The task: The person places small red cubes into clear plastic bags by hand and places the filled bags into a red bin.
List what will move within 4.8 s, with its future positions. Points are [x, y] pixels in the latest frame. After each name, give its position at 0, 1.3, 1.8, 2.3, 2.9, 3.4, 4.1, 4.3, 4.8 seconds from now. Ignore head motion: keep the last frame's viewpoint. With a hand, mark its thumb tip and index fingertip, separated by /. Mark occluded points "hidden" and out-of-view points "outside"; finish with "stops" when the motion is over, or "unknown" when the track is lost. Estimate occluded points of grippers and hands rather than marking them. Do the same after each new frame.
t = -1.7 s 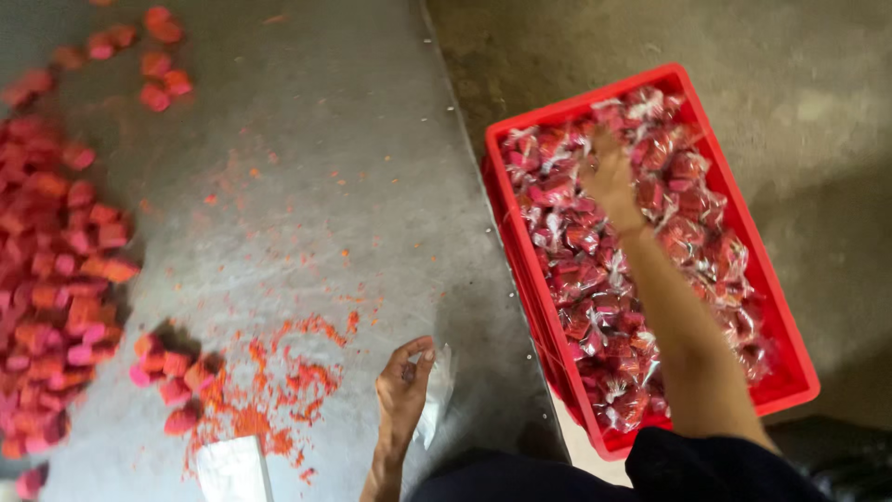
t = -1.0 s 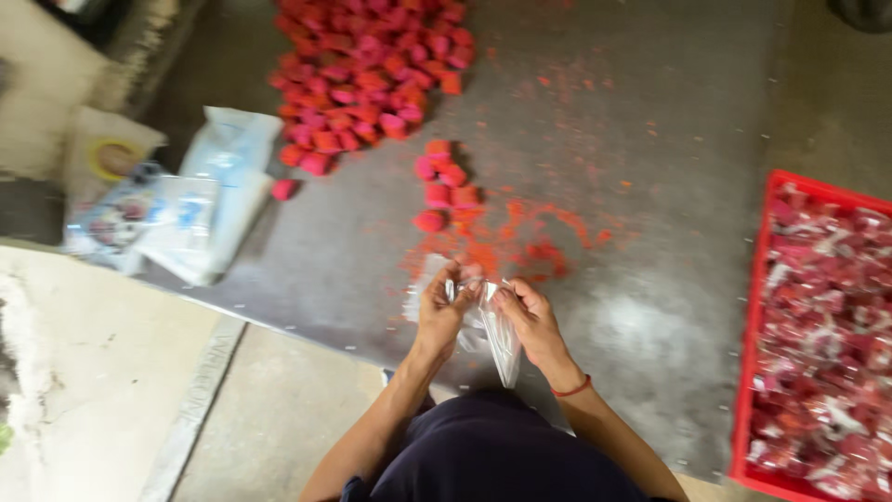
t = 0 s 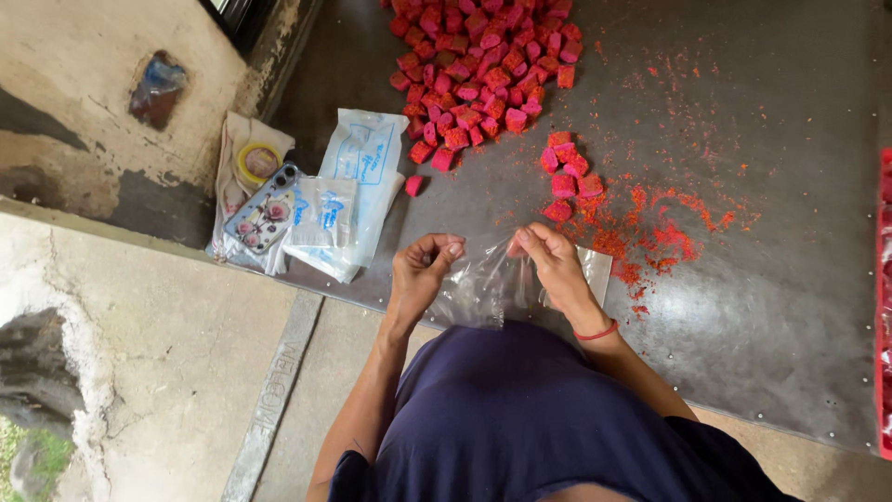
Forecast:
clear plastic bag: [484, 283] [484, 227] [494, 236] [490, 224] [470, 211] [493, 209] [501, 185] [522, 170] [518, 149]
handful of red cubes: [563, 160] [563, 160] [563, 160] [551, 136] [540, 155] [513, 225] [504, 200] [524, 184] [517, 160]
left hand: [459, 248]/[459, 238] [489, 236]/[479, 212] [457, 230]/[469, 218] [452, 229]/[455, 224] [448, 217]/[446, 196] [503, 231]/[486, 188] [508, 189]/[497, 146] [498, 150]/[498, 118] [507, 120]/[501, 117]
right hand: [524, 233]/[514, 248] [505, 233]/[503, 236] [514, 231]/[517, 231] [538, 157]/[566, 104] [541, 141]/[535, 136] [513, 207]/[499, 198] [515, 208]/[520, 205] [562, 148]/[568, 151] [559, 125]/[559, 133]

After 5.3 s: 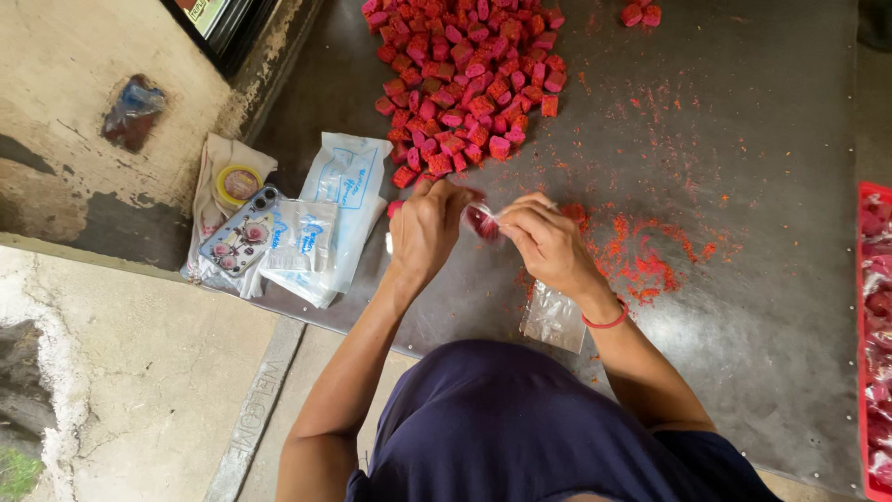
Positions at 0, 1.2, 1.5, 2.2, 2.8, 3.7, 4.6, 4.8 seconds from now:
clear plastic bag: [481, 219] [502, 277] [518, 275] hidden hidden hidden hidden hidden
clear plastic bag: hidden hidden [489, 312] [476, 307] [496, 293] [500, 306] [517, 296] [521, 296]
handful of red cubes: [482, 223] [525, 272] [556, 273] hidden hidden hidden hidden hidden
left hand: [465, 195]/[465, 194] [501, 253]/[509, 254] [508, 253]/[508, 254] [490, 255]/[486, 241] [507, 247]/[499, 234] [504, 269]/[498, 269] [501, 282]/[500, 264] [495, 274]/[497, 282]
right hand: [508, 223]/[507, 220] [514, 262]/[509, 250] [538, 269]/[537, 262] [823, 315]/[855, 321] [485, 308]/[494, 280] [540, 267]/[529, 273] [573, 259]/[562, 263] [565, 264]/[556, 271]

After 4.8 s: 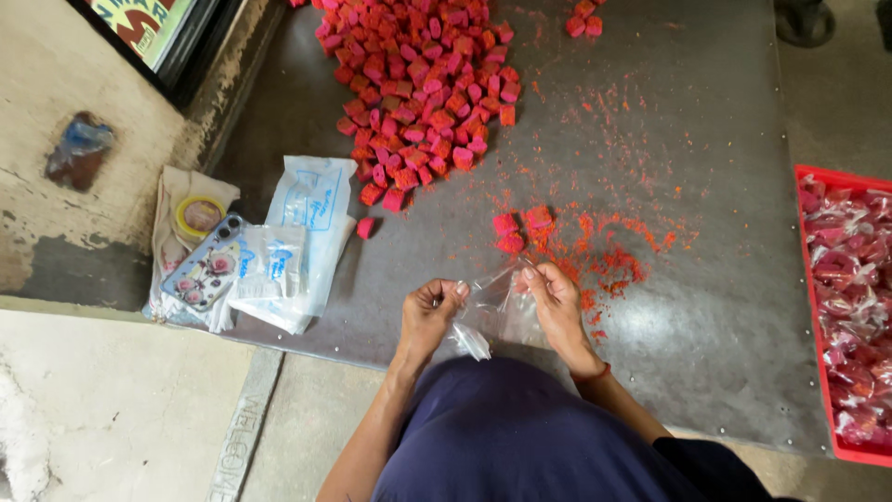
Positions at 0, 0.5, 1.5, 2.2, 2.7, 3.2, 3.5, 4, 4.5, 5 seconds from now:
clear plastic bag: [491, 307] [472, 336] [387, 321] [342, 336] [408, 290] [435, 277] [446, 297] [441, 296] [449, 275] [431, 270]
handful of red cubes: [520, 229] [520, 229] [494, 217] [406, 232] [455, 283] [458, 282] [462, 276] [462, 288] [451, 271] [428, 265]
red cube: [365, 227] [365, 227] [365, 227] [398, 236] hidden hidden hidden hidden hidden hidden
left hand: [464, 287]/[466, 295] [464, 302]/[466, 290] [383, 305]/[377, 280] [359, 310]/[349, 287] [421, 289]/[415, 250] [428, 287]/[420, 255] [440, 292]/[429, 255] [433, 293]/[426, 256] [436, 291]/[435, 255] [423, 271]/[419, 233]
right hand: [529, 271]/[522, 278] [471, 309]/[479, 305] [483, 216]/[494, 203] [397, 252]/[388, 236] [438, 270]/[427, 266] [437, 278]/[443, 265] [451, 259]/[442, 261] [447, 264]/[444, 271] [457, 271]/[450, 248] [455, 279]/[452, 275]

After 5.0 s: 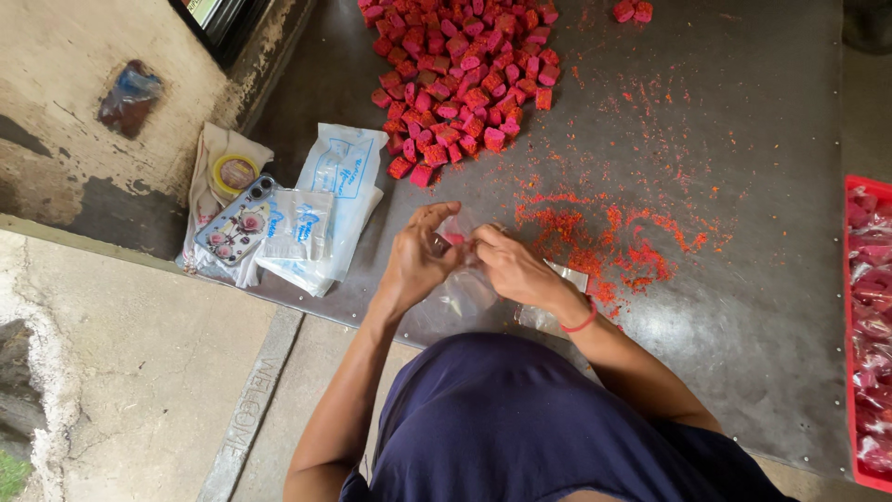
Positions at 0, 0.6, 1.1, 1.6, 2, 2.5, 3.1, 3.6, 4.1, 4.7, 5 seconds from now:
clear plastic bag: [459, 248] [497, 258] [479, 280] [500, 260] [530, 265] [708, 279] [876, 343] hidden hidden hidden hidden
clear plastic bag: hidden hidden hidden hidden hidden [490, 301] [472, 305] [548, 282] [498, 284] [508, 282] [509, 257]
handful of red cubes: [456, 244] [495, 259] [485, 283] [499, 268] [529, 272] [706, 280] [873, 346] hidden hidden hidden hidden
left hand: [450, 248]/[451, 210] [473, 241]/[477, 235] [461, 267]/[479, 258] [503, 254]/[503, 250] [528, 261]/[523, 254] [514, 255]/[513, 249] [490, 264]/[488, 254] [549, 249]/[554, 243] [494, 255]/[492, 246] [503, 251]/[498, 244] [489, 238]/[474, 238]
right hand: [481, 260]/[479, 256] [524, 235]/[518, 230] [495, 270]/[483, 265] [512, 253]/[506, 245] [531, 266]/[535, 261] [740, 285]/[744, 284] [891, 351]/[890, 335] [546, 301]/[534, 272] [521, 281]/[520, 265] [543, 253]/[532, 252] [551, 227]/[541, 239]

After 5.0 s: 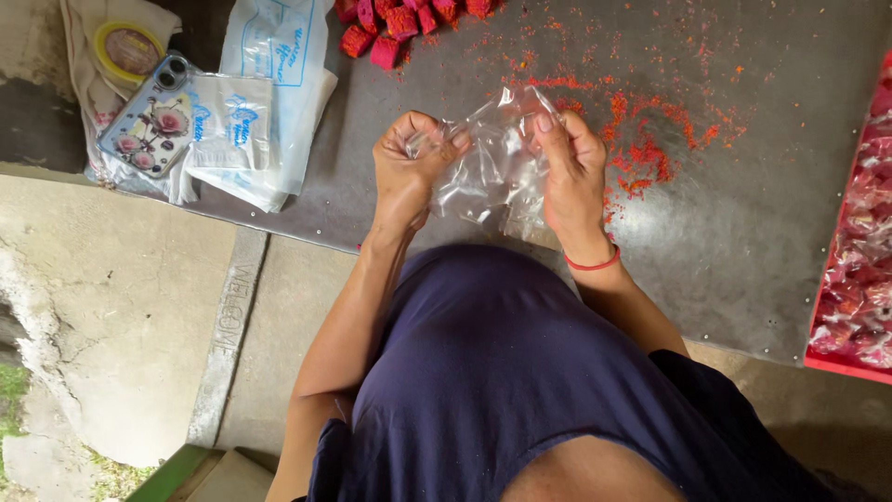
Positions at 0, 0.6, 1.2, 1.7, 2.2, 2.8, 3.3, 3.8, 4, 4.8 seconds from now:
clear plastic bag: [491, 156] [474, 179] [363, 109] [365, 135] [378, 113] [465, 180] [430, 154] [450, 175] [460, 173] [477, 181]
clear plastic bag: hidden hidden [414, 198] [423, 196] [438, 197] hidden hidden hidden hidden hidden
handful of red cubes: hidden hidden outside [469, 63] [537, 68] [499, 117] [495, 180] [475, 169] [468, 162] [479, 194]
left hand: [465, 134]/[446, 133] [473, 164]/[475, 166] [370, 153]/[369, 158] [391, 143]/[388, 145] [401, 144]/[400, 141] [452, 133]/[450, 115] [417, 154]/[423, 139] [456, 177]/[457, 144] [458, 175]/[460, 132] [451, 155]/[455, 124]
right hand: [545, 116]/[531, 130] [471, 175]/[486, 154] [400, 10]/outside [471, 73]/[469, 45] [589, 21]/[535, 22] [480, 126]/[483, 121] [497, 157]/[483, 159] [494, 152]/[478, 145] [476, 167]/[470, 133] [496, 154]/[491, 166]

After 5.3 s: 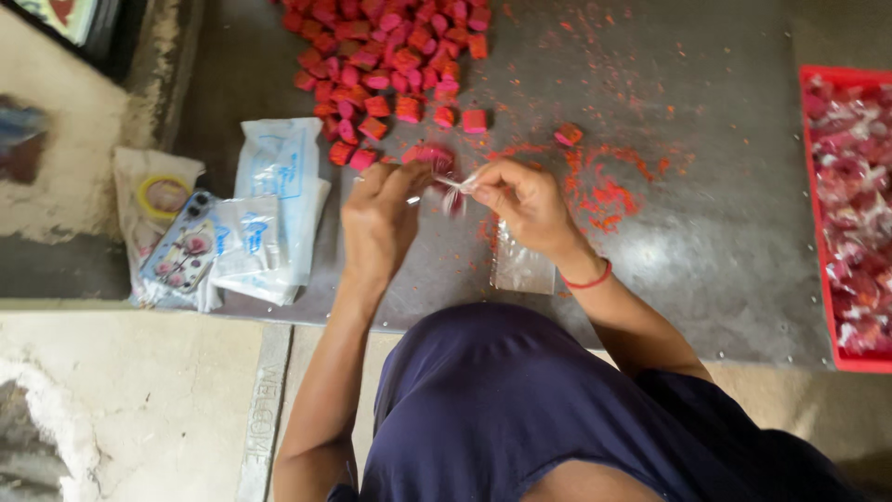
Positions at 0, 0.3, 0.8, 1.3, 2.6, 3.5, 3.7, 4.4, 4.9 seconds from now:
clear plastic bag: [443, 181] [453, 242] [471, 241] [487, 213] hidden hidden hidden hidden hidden
clear plastic bag: hidden [439, 286] [456, 272] [473, 256] [477, 244] [453, 269] [448, 268] [416, 249] [409, 251]
handful of red cubes: [436, 170] [465, 245] [471, 244] [489, 216] hidden hidden hidden hidden hidden
left hand: [424, 182]/[422, 167] [430, 202]/[445, 208] [456, 222]/[458, 202] [475, 207]/[477, 200] [473, 207]/[467, 187] [449, 247]/[441, 228] [432, 241]/[426, 220] [382, 270]/[386, 266] [382, 261]/[386, 250]
right hand: [477, 190]/[475, 188] [463, 229]/[456, 227] [473, 201]/[461, 194] [490, 200]/[490, 191] [475, 237]/[469, 214] [455, 255]/[462, 248] [464, 244]/[470, 244] [414, 133]/[431, 96] [391, 159]/[392, 122]

